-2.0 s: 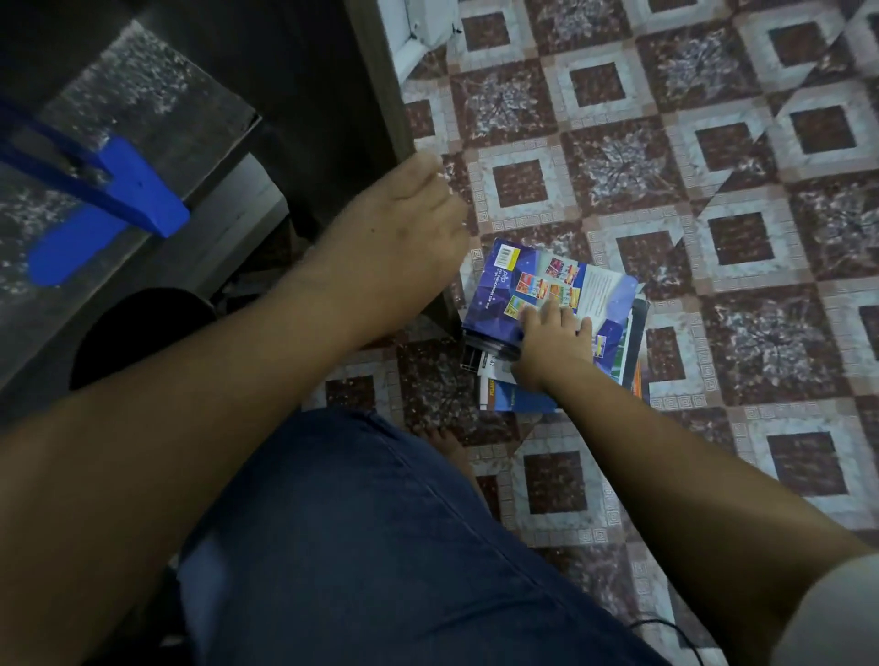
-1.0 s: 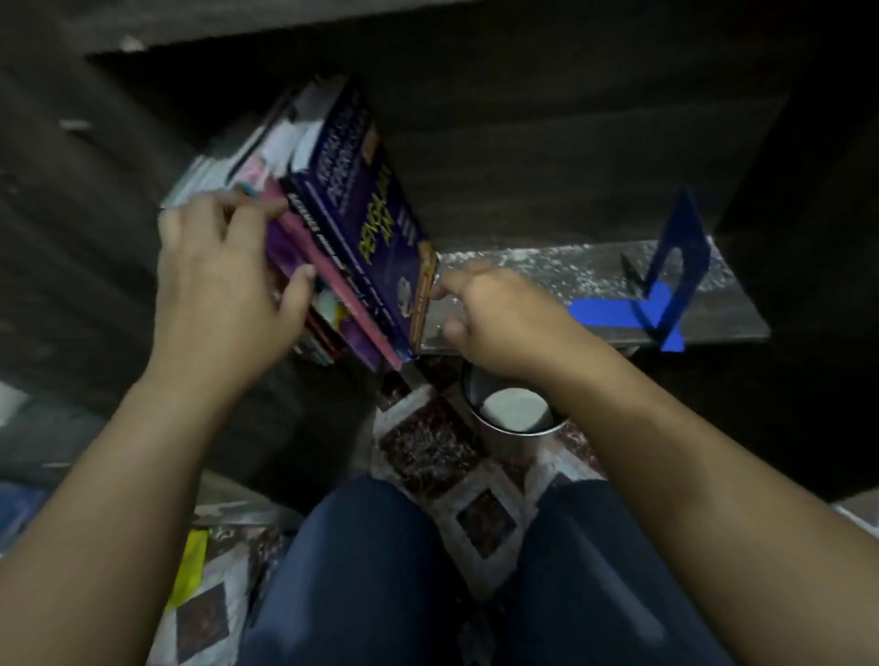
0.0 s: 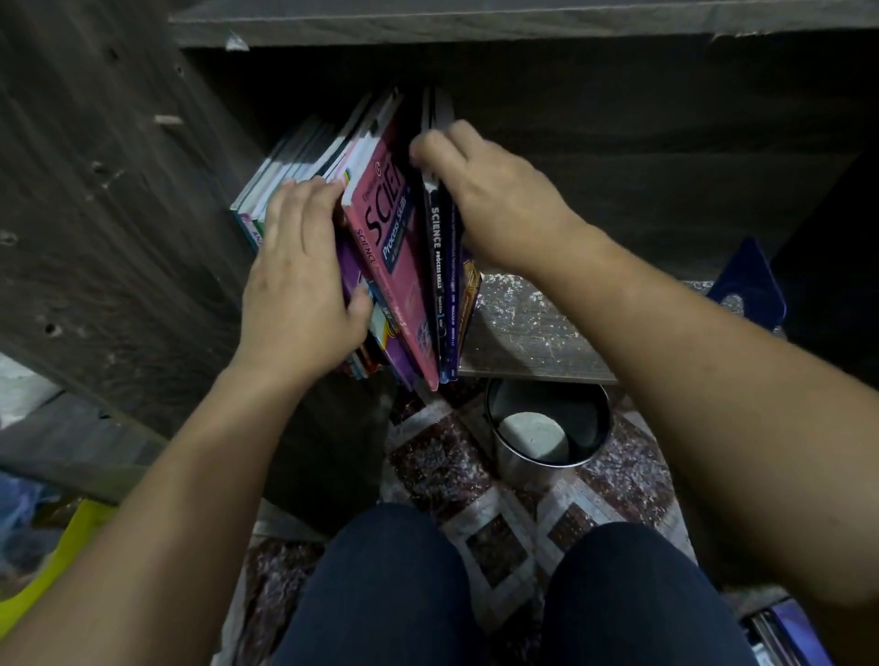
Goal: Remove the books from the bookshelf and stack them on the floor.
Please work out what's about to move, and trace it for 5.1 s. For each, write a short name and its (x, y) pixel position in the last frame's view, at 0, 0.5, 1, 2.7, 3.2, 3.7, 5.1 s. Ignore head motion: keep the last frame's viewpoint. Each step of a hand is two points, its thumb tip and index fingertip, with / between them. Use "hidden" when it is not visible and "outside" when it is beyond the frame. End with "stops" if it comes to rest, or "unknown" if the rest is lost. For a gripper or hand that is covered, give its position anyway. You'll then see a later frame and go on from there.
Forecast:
dark blue and black workbooks bunch: (445, 254) (551, 246) (659, 375) hidden outside outside hidden
left hand: (365, 283)/(327, 180) (505, 364)/(469, 292) (556, 327)/(572, 298) unknown
right hand: (432, 210)/(415, 145) (603, 191)/(598, 168) (791, 357)/(787, 334) unknown

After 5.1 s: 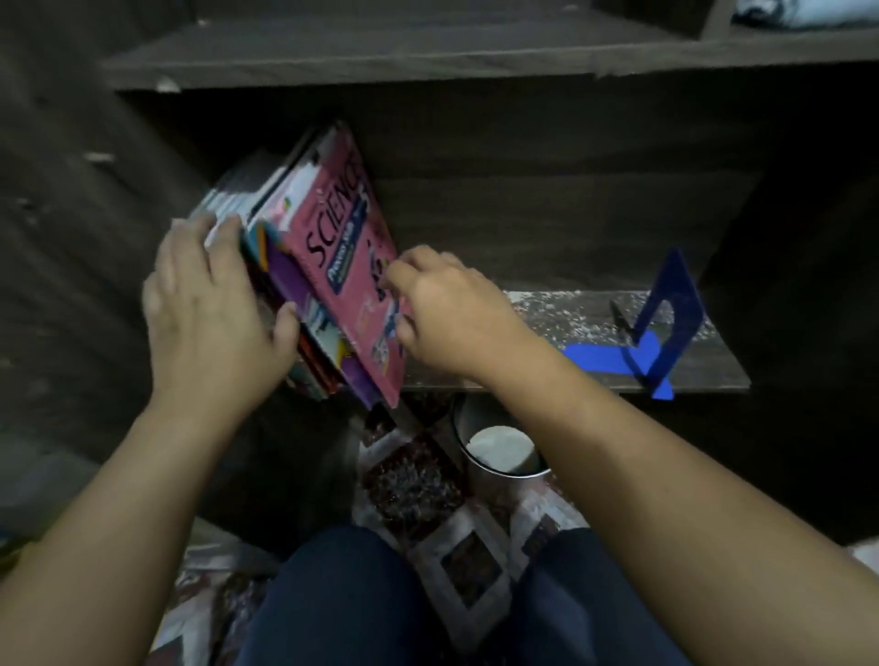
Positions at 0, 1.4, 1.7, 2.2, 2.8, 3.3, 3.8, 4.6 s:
pink science workbooks bunch: (343, 254) (529, 310) (606, 431) (862, 628) outside outside outside outside
left hand: (286, 311)/(224, 223) (429, 370)/(443, 312) (542, 387)/(563, 363) outside outside (870, 529)/(831, 520) (873, 530)/(853, 516) (427, 352)/(411, 307)
right hand: (396, 319)/(387, 272) (599, 307)/(598, 285) (699, 495)/(686, 449) outside outside outside outside (574, 376)/(557, 342)

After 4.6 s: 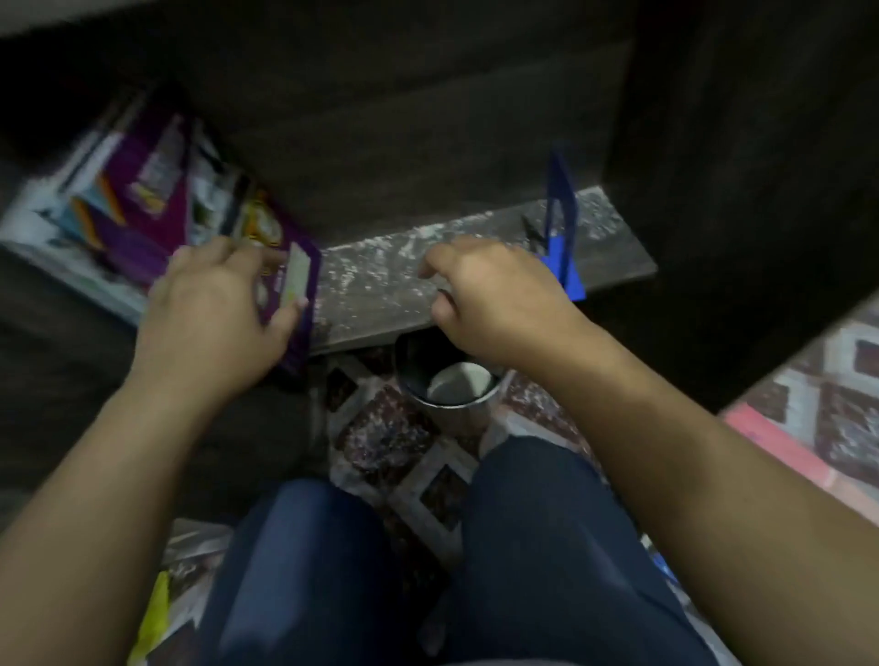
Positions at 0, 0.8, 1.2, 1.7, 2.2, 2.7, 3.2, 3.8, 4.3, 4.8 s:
purple and light blue workbooks bunch: (192, 199) (192, 199) (189, 259) (194, 248) (254, 197) (412, 290) (723, 419) outside (875, 541) (862, 542)
left hand: (293, 300)/(267, 258) (114, 285)/(14, 194) (109, 285)/(23, 195) (119, 287)/(16, 195) (268, 313)/(224, 254) (380, 290)/(385, 281) (646, 360)/(651, 364) (848, 430)/(858, 420) (723, 495)/(773, 496) (686, 513)/(708, 491)
right hand: (436, 291)/(420, 262) (170, 251)/(69, 162) (189, 232)/(100, 162) (160, 175)/(140, 161) (290, 118)/(277, 90) (459, 246)/(445, 240) (737, 412)/(726, 385) outside (813, 597)/(809, 552) (759, 592)/(789, 549)

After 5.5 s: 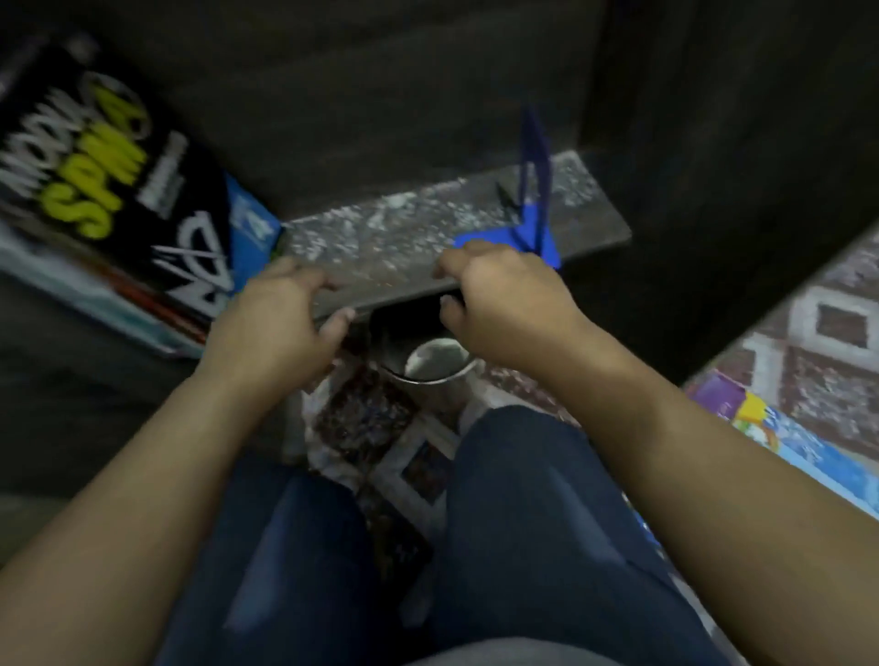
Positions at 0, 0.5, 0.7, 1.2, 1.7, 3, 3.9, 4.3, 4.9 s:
black Modul SPM workbook: (130, 185) (130, 185) (130, 185) (174, 216) (181, 191) (348, 250) (303, 246) stops
purple paperback with thin grey book: hidden hidden hidden (86, 215) (86, 215) (162, 187) (275, 195) (358, 219) (381, 243)
left hand: (349, 309)/(335, 281) outside (11, 266)/outside (40, 267)/outside (87, 263)/outside (190, 226)/(122, 180) (272, 236)/(243, 198) (361, 222)/(374, 210) (351, 297)/(363, 235)
right hand: (445, 295)/(441, 269) (155, 241)/(124, 190) (111, 221)/outside (137, 187)/(46, 117) (198, 142)/(148, 118) (430, 298)/(431, 278) (378, 250)/(363, 177) (421, 246)/(411, 194) (441, 285)/(431, 210)

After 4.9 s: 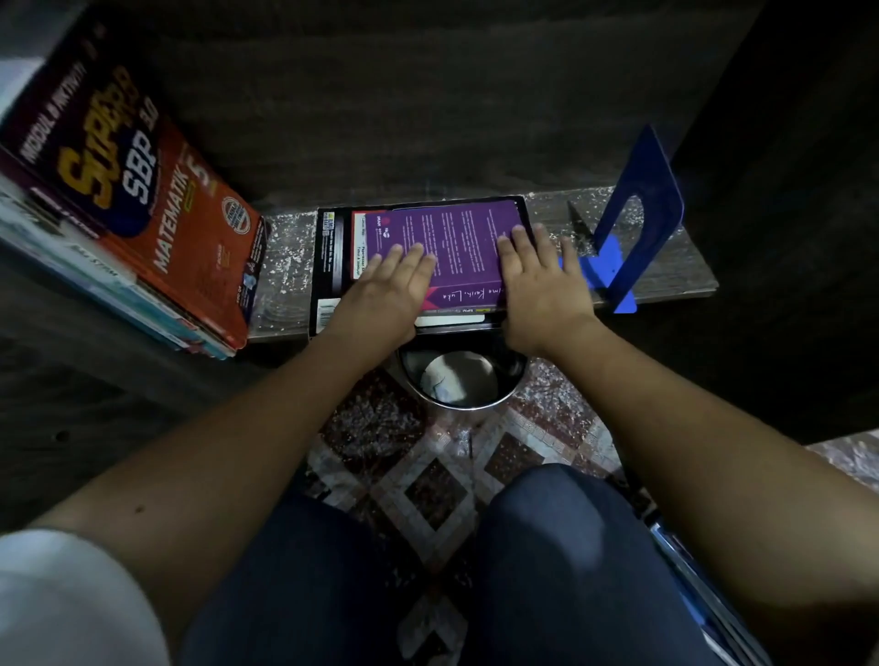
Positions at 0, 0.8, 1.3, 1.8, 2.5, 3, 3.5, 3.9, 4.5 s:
black Modul SPM workbook: (343, 261) (339, 241) (445, 250) (506, 326) (859, 640) outside (823, 529) (719, 529) (719, 529)
purple paperback with thin grey book: (442, 255) (446, 243) (458, 183) (560, 243) (846, 531) outside (796, 576) (825, 600) hidden
left hand: (401, 312)/(426, 245) (410, 313)/(428, 234) (394, 217)/(409, 154) (506, 288)/(577, 202) outside outside (745, 589)/(801, 572) (741, 539)/(755, 496) (301, 323)/(278, 285)
right hand: (504, 314)/(509, 229) (486, 305)/(477, 232) (503, 227)/(505, 158) (623, 338)/(652, 253) outside outside outside/(836, 629) (792, 621)/(818, 579) (435, 331)/(432, 289)

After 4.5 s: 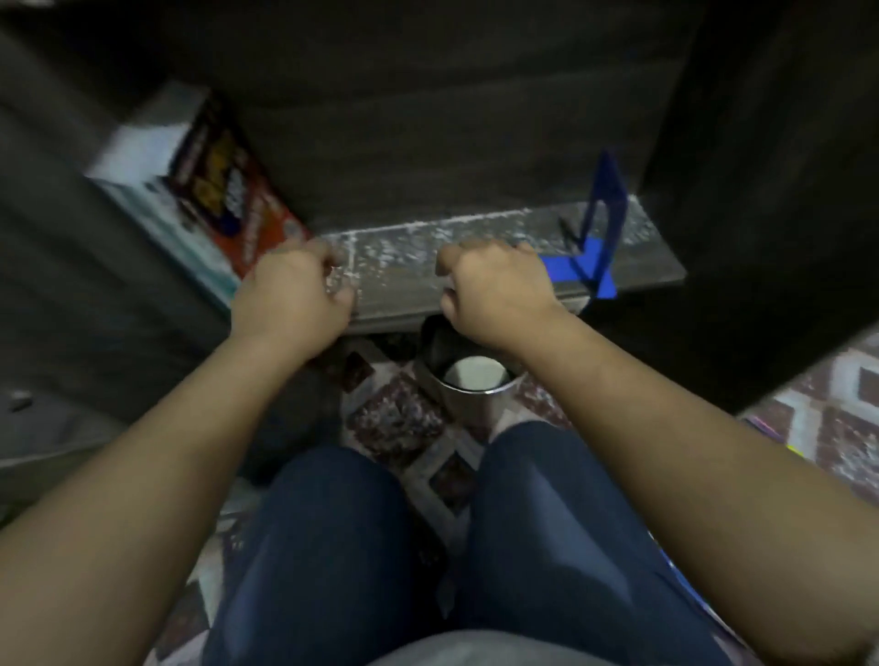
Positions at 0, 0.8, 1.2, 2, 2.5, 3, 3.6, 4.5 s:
orange Matematik and cream Ekonomi books bunch: (231, 192) (231, 192) (239, 227) (284, 227) (412, 203) (665, 346) outside (862, 552)
left hand: (351, 283)/(335, 260) (171, 251)/(114, 168) (172, 251)/(119, 170) (165, 234)/(112, 167) (336, 216)/(320, 184) (664, 312)/(678, 307) outside (755, 496)/(767, 467)
right hand: (443, 288)/(441, 262) (216, 215)/(167, 142) (239, 211)/(181, 148) (272, 149)/(254, 143) (465, 153)/(495, 126) (736, 340)/(735, 317) outside (788, 548)/(810, 518)

